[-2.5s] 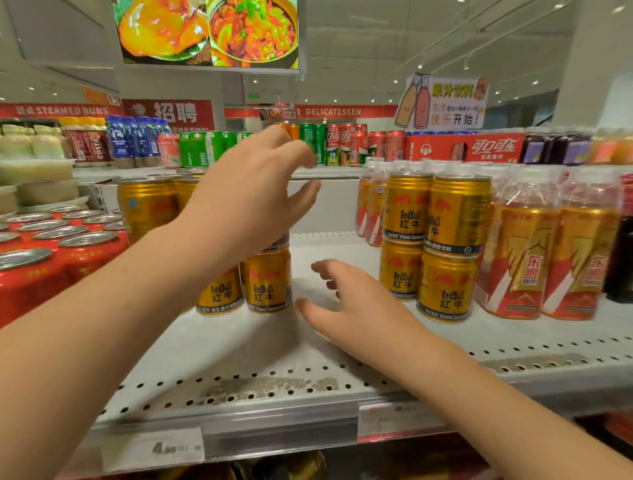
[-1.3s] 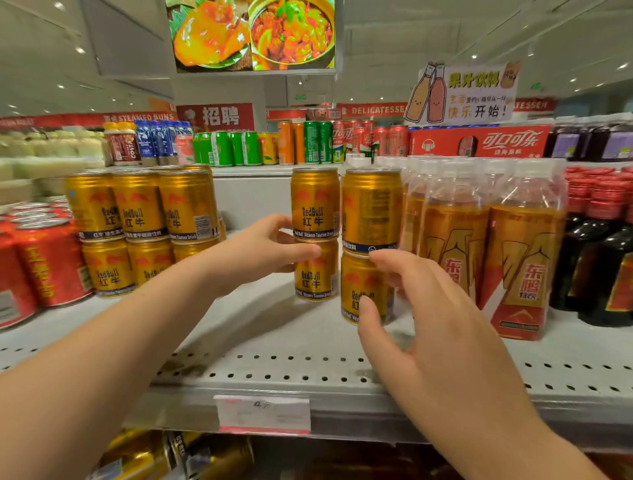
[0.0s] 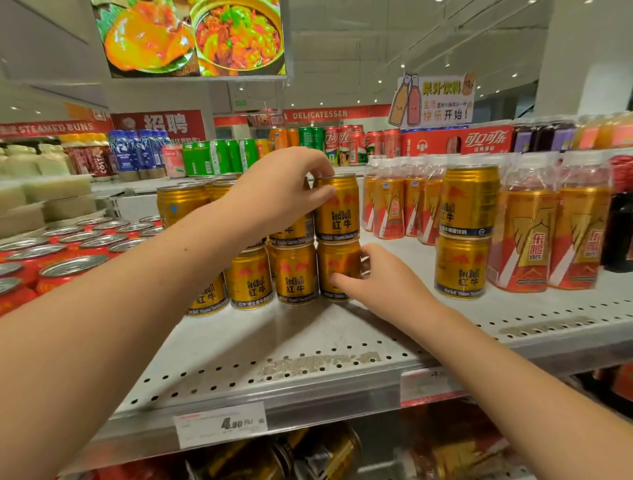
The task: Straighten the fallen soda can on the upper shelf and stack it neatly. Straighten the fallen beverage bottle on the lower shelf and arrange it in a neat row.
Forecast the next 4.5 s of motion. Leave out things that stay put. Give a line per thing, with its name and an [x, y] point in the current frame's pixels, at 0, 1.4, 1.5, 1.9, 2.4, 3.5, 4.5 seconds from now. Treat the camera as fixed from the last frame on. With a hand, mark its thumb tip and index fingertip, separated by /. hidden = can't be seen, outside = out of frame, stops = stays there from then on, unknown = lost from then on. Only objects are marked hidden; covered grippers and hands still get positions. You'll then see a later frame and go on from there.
gold Red Bull can: [336, 207] [349, 227] stops
gold Red Bull can: [468, 201] [454, 202] [450, 203] [408, 204] [381, 205] [380, 211] [380, 211]
gold Red Bull can: [462, 265] [453, 266] [451, 266] [406, 265] [382, 264] stops
left hand: [335, 183]/[334, 170] [488, 173]/[461, 160] [487, 173]/[455, 159] [448, 175]/[413, 162] [413, 181]/[384, 167] [347, 389]/[340, 358] outside/[422, 423]
right hand: [326, 274]/[345, 259] [452, 281]/[455, 250] [446, 281]/[452, 249] [403, 277]/[415, 252] [376, 278]/[393, 251] [514, 400]/[496, 354] [593, 416]/[606, 427]

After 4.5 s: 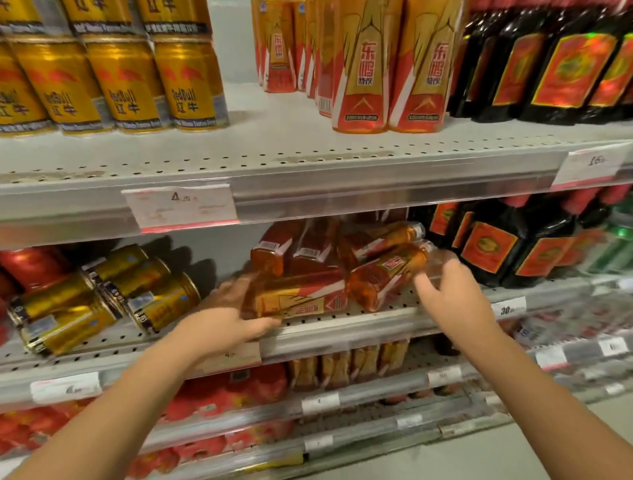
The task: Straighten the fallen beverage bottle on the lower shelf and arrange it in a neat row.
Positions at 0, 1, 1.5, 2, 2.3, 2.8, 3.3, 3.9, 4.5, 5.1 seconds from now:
orange energy drink bottle: [299, 294] [343, 264] [373, 257] [405, 239] [419, 225] stops
orange energy drink bottle: [388, 274] [416, 254] [415, 252] [451, 248] [453, 250] [450, 244] stops
orange energy drink bottle: [275, 247] [275, 247] [275, 247] [275, 247] [275, 247] [275, 247] [288, 235] [279, 242] [269, 260] [279, 263]
left hand: [284, 319]/[267, 277] [347, 260]/[317, 225] [385, 277]/[372, 244] [415, 247]/[398, 227] [429, 238]/[417, 217] [353, 225]/[353, 229] [293, 236]/[283, 231] [288, 266]/[269, 236] [271, 282]/[259, 242] [279, 274]/[260, 251]
right hand: [417, 270]/[429, 280] [397, 253]/[424, 224] [407, 283]/[426, 236] [435, 277]/[462, 252] [441, 280]/[459, 249] [464, 276]/[470, 259] [330, 269]/[333, 262] [296, 244]/[312, 266] [289, 283]/[316, 268] [305, 301]/[327, 263]

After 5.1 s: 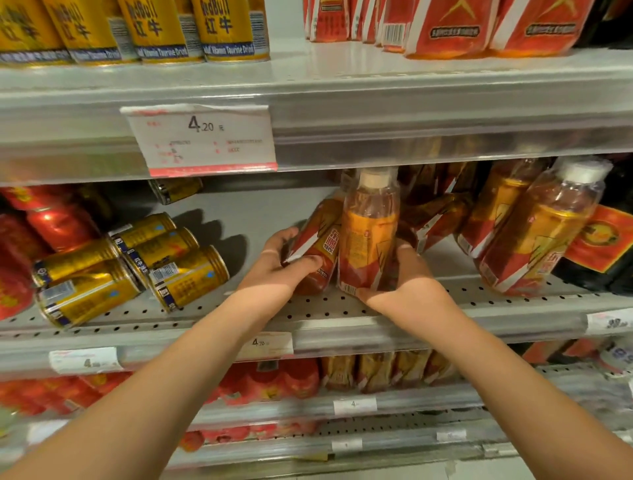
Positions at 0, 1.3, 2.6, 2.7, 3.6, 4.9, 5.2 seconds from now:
orange energy drink bottle: [318, 242] [349, 240] [346, 208] [344, 204] [344, 204] [345, 209] [346, 212]
orange energy drink bottle: [368, 234] [420, 237] [483, 241] [485, 241] stops
orange energy drink bottle: [435, 222] [435, 222] [435, 222] [435, 222] [369, 265] [264, 245] [281, 213]
left hand: [318, 254]/[297, 227] [353, 263]/[329, 221] [368, 226]/[344, 213] [412, 243]/[411, 231] [375, 283]/[343, 246] [287, 263]/[267, 248] [298, 226]/[282, 217]
right hand: [347, 289]/[374, 246] [395, 280]/[431, 255] [457, 284]/[507, 265] [462, 288]/[510, 285] [396, 245]/[403, 221] [329, 242]/[352, 204] [330, 242]/[363, 207]

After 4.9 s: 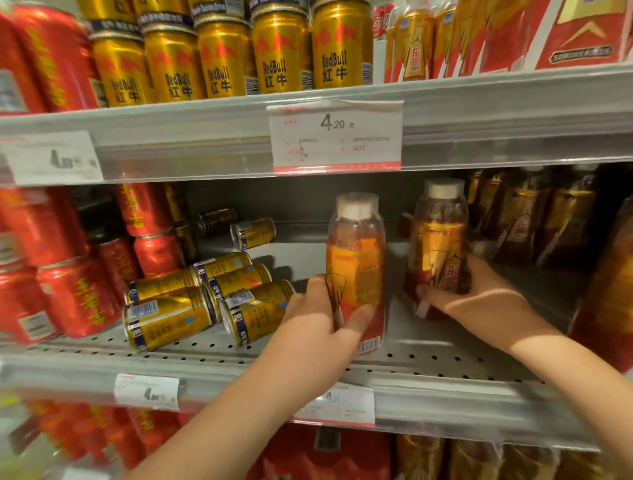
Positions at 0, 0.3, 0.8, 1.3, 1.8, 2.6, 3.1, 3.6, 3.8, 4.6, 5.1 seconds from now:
orange energy drink bottle: [437, 249] [439, 252] [389, 232] [412, 225] stops
orange energy drink bottle: [608, 297] [608, 297] [608, 297] [608, 297] [608, 297] [608, 297] [619, 295] [598, 288] [598, 288] [631, 281] [631, 281]
orange energy drink bottle: [356, 272] [367, 248] [345, 232] [378, 232] [378, 232] [378, 232] [378, 232] [378, 232] [378, 232] [378, 232] [347, 233]
orange energy drink bottle: [456, 242] [456, 242] [456, 242] [456, 242] [458, 238] [495, 255] [544, 259] [545, 260] [546, 259] [565, 250] [565, 250]
left hand: [373, 301]/[349, 285] [380, 268]/[359, 260] [357, 243]/[348, 239] [445, 258]/[455, 232] [459, 252]/[478, 225] [518, 256]/[484, 211] [569, 264]/[535, 243] [542, 271]/[534, 249] [544, 273]/[533, 252] [573, 295]/[538, 261] [359, 248]/[330, 230]
right hand: [414, 289]/[437, 251] [416, 289]/[450, 256] [370, 261]/[398, 241] [441, 284]/[475, 243] [456, 293]/[487, 260] [542, 341]/[532, 333] outside [614, 346]/outside [629, 359]/outside outside [403, 275]/[426, 246]

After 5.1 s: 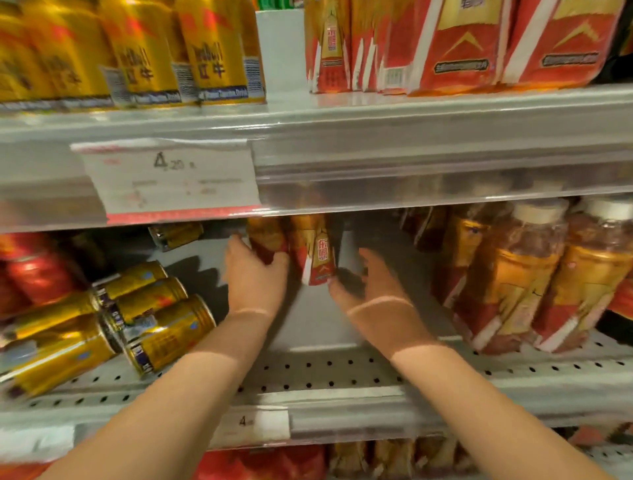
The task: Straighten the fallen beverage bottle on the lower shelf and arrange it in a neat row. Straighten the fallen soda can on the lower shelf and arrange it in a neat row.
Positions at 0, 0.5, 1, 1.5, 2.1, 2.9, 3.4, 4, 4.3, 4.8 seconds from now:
orange energy drink bottle: [313, 247] [320, 245] [401, 279] [430, 285] [439, 287] [449, 302] stops
orange energy drink bottle: [267, 238] [273, 243] [342, 252] [389, 249] [408, 246] [409, 272] [409, 272] hidden hidden hidden
gold Red Bull can: [168, 334] [168, 334] [168, 334] [168, 334] [168, 334] [168, 334] [168, 334] [168, 334] [167, 336] [159, 343]
gold Red Bull can: [54, 356] [54, 356] [54, 356] [54, 356] [54, 356] [54, 356] [54, 356] [54, 356] [74, 346] [77, 349]
left hand: [283, 251]/[252, 232] [293, 255]/[265, 239] [364, 287]/[336, 256] [400, 293]/[387, 259] [410, 290]/[398, 265] [384, 332]/[385, 309] [199, 386]/[208, 386] [65, 350]/[81, 323] [81, 380]/[60, 331] [77, 391]/[56, 332]
right hand: [324, 279]/[349, 245] [302, 266]/[323, 252] [378, 332]/[420, 294] [407, 345]/[444, 308] [430, 360]/[450, 370] [451, 388]/[440, 368] [398, 423]/[376, 396] [177, 297]/[235, 307] [146, 296]/[204, 331] [139, 344]/[201, 308]

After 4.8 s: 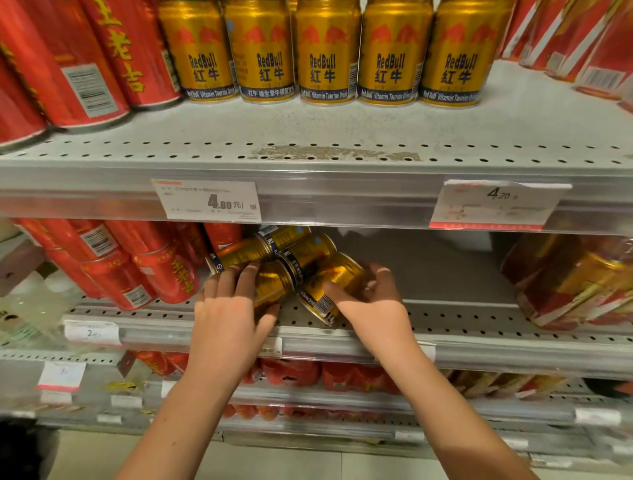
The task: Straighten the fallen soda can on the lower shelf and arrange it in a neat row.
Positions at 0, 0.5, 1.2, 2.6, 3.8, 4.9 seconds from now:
gold Red Bull can: [332, 287] [380, 281] [377, 288] [431, 271] stops
gold Red Bull can: [267, 284] [270, 282] [362, 239] [444, 241] stops
gold Red Bull can: [309, 252] [309, 252] [309, 252] [309, 252] [309, 271] [342, 283]
gold Red Bull can: [235, 256] [235, 256] [235, 256] [235, 256] [252, 261] [287, 266]
left hand: [272, 314]/[249, 270] [281, 302]/[255, 263] [380, 241]/[350, 236] [411, 266]/[392, 243] [248, 283]/[232, 239] [270, 265]/[263, 260]
right hand: [325, 287]/[356, 263] [368, 302]/[394, 249] [368, 300]/[388, 263] [451, 284]/[466, 261] [301, 290]/[314, 247] [327, 292]/[351, 237]

